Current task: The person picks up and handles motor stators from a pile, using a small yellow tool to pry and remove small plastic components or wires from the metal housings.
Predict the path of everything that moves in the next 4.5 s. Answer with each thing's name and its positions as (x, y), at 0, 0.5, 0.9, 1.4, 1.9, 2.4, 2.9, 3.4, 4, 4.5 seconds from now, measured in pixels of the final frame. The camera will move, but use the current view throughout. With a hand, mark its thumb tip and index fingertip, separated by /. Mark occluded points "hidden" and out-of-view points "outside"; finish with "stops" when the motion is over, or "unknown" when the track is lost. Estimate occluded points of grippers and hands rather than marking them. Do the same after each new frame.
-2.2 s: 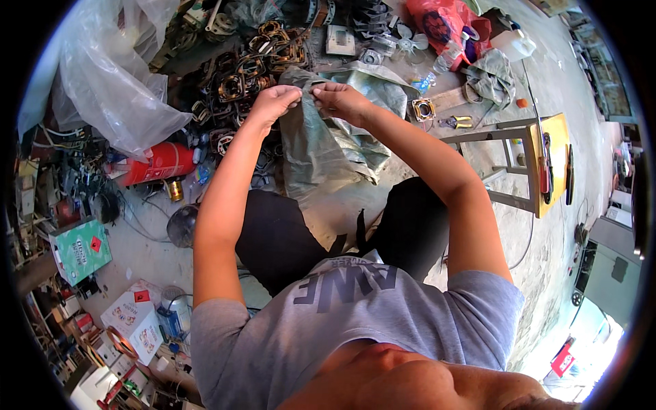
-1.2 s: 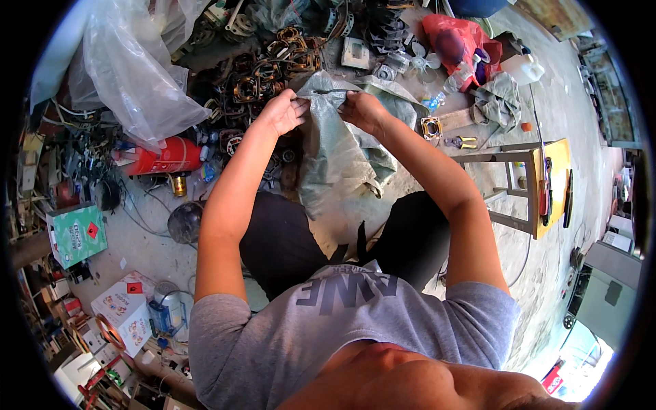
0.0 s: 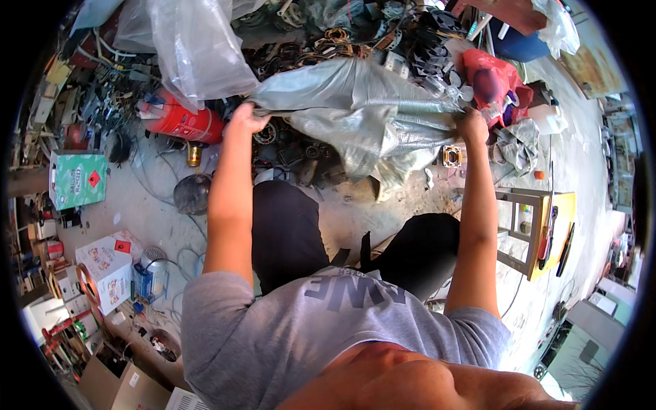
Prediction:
green woven sack: (359, 115) (371, 136) (356, 106) (368, 109) (371, 103) (378, 107) (372, 137) (382, 131) (378, 95) (337, 88)
left hand: (256, 96)/(266, 92) (284, 119)/(288, 121) (265, 91)/(272, 93) (255, 98)/(270, 95) (250, 79)/(256, 77) (262, 94)/(272, 95) (258, 122)/(269, 122) (334, 121)/(329, 89) (328, 43)/(322, 34) (285, 44)/(308, 45)
right hand: (455, 117)/(465, 107) (476, 107)/(468, 103) (453, 120)/(456, 119) (477, 104)/(466, 101) (489, 99)/(494, 94) (492, 120)/(489, 109) (485, 132)/(471, 123) (432, 113)/(422, 110) (474, 70)/(515, 51) (366, 99)/(408, 69)

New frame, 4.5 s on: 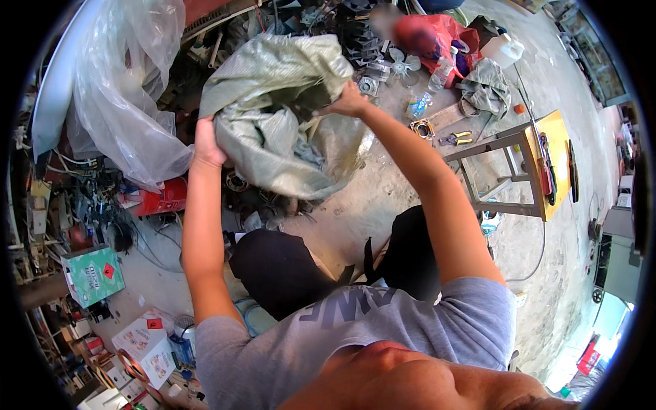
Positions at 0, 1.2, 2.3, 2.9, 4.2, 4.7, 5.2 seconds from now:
green woven sack: (285, 115) (325, 130) (328, 95) (340, 105) (338, 124) (318, 149) (324, 119)
left hand: (216, 97)/(239, 88) (200, 145)/(208, 135) (237, 148)/(244, 129) (236, 141)/(243, 109) (221, 176)/(237, 161) (183, 165)/(185, 156) (209, 183)/(209, 168)
right hand: (320, 112)/(349, 66) (430, 82)/(418, 81) (423, 79)/(411, 68) (440, 61)/(448, 41) (441, 76)/(446, 69) (422, 109)/(404, 102) (423, 72)/(420, 48)

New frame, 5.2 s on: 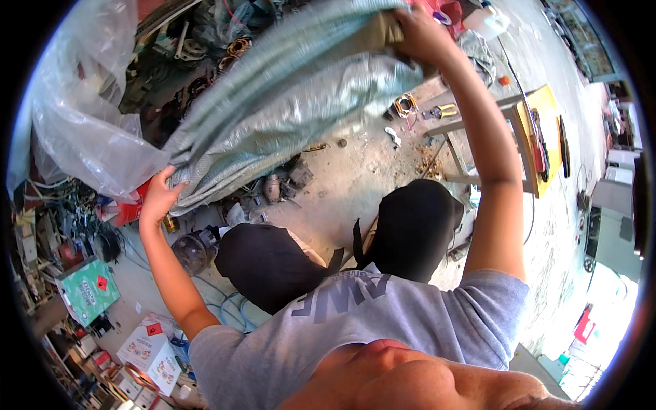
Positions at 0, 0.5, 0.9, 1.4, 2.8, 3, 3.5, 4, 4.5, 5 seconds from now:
green woven sack: (292, 102) (325, 84) (332, 64) (322, 72) stops
copper-wound stator with loose wires: (404, 106) (404, 106) (404, 106) (404, 106) (405, 103) (407, 105) (415, 130) (434, 150) (461, 153) (464, 153)
left hand: (180, 187)/(178, 171) (331, 152)/(317, 123) (322, 103)/(284, 110) (326, 107)/(302, 93) (398, 122)/(392, 95) (399, 123)/(393, 96) (400, 150)/(401, 120) (420, 170)/(422, 138) (449, 173)/(451, 142) (451, 172)/(455, 143)
right hand: (397, 44)/(392, 20) outside (362, 7)/outside (434, 143)/(432, 136) (422, 146)/(423, 136) (424, 148)/(424, 139) (447, 180)/(450, 172) (433, 191)/(435, 185) (437, 194)/(439, 189) (436, 194)/(437, 189)

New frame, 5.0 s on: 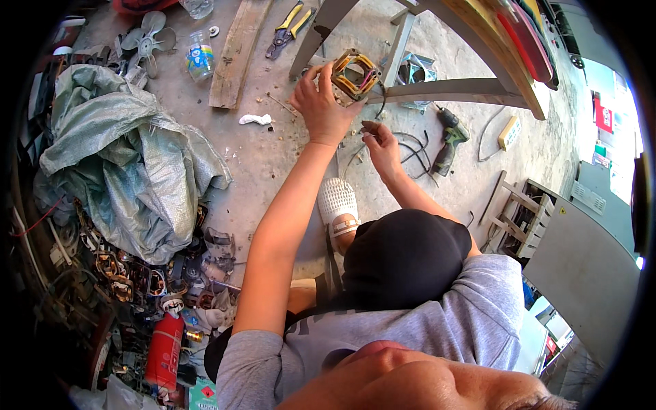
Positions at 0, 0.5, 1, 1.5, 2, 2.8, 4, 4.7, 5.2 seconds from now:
green woven sack: (131, 162) (131, 162) (131, 162) (149, 157) (186, 144) (224, 138) (200, 144) stops
black square stator with copper coils: hidden hidden hidden hidden hidden (158, 248) (211, 216) (215, 214) (225, 224)
left hand: (362, 101)/(333, 64) (363, 109)/(322, 72) (198, 178)/(158, 179) (261, 170)/(236, 178) (294, 221)/(270, 186) (164, 217)/(146, 236) (233, 224)/(182, 218) (237, 225)/(185, 220) (206, 230)/(207, 214)
right hand: (365, 133)/(364, 124) (360, 135)/(358, 126) (269, 145)/(262, 132) (156, 132)/(144, 80) outside (211, 65)/(200, 19) (208, 200)/(204, 193) (212, 187)/(212, 195) (215, 217)/(210, 212)

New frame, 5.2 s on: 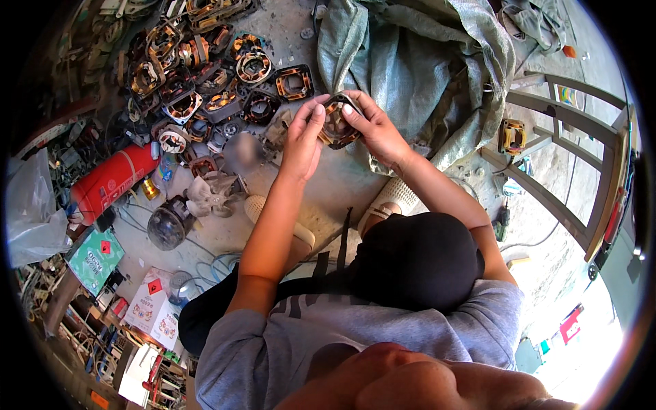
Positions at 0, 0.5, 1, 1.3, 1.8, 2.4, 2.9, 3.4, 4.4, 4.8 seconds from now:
black square stator with copper coils: (339, 121) (345, 128) (286, 90) (223, 64) (225, 57) (198, 59) (198, 50) (198, 57) (207, 28) (195, 14)
left hand: (319, 107)/(327, 97) (327, 112)/(339, 104) (259, 62)/(278, 58) (178, 48)/(222, 44) (190, 33)/(220, 32) (180, 39)/(198, 35) (173, 41)/(194, 34) (175, 38)/(201, 35) (190, 29)/(198, 15) (190, 28)/(174, 10)
right hand: (346, 107)/(336, 99) (339, 123)/(339, 112) (278, 72)/(278, 60) (201, 57)/(210, 40) (208, 57)/(218, 28) (197, 33)/(209, 28) (192, 48)/(202, 23) (172, 53)/outside (213, 35)/(220, 16) (203, 24)/outside

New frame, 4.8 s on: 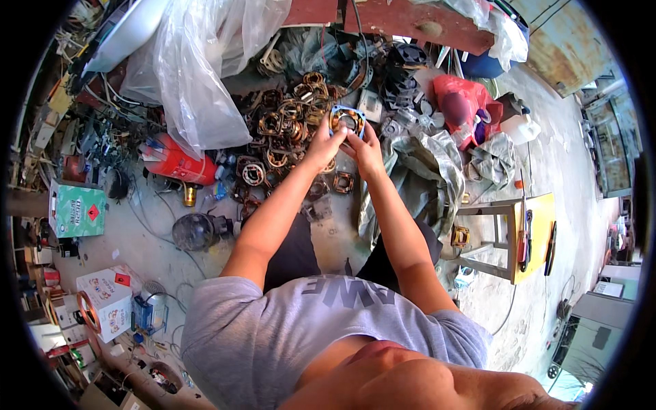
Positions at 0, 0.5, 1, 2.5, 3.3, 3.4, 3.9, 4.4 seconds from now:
black square stator with copper coils: (346, 123) (348, 127) (356, 129) (332, 121) (339, 127) (341, 130) (340, 134) (341, 141)
left hand: (344, 128)/(335, 111) (349, 127)/(338, 115) (354, 127)/(333, 120) (323, 114)/(314, 112) (333, 119)/(324, 114) (334, 121)/(326, 115) (327, 117)/(331, 119) (328, 117)/(331, 129)
right hand: (350, 131)/(354, 120) (346, 141)/(357, 124) (369, 129)/(360, 131) (346, 129)/(340, 133) (358, 121)/(353, 115) (358, 123)/(355, 117) (357, 125)/(354, 120) (358, 131)/(354, 126)

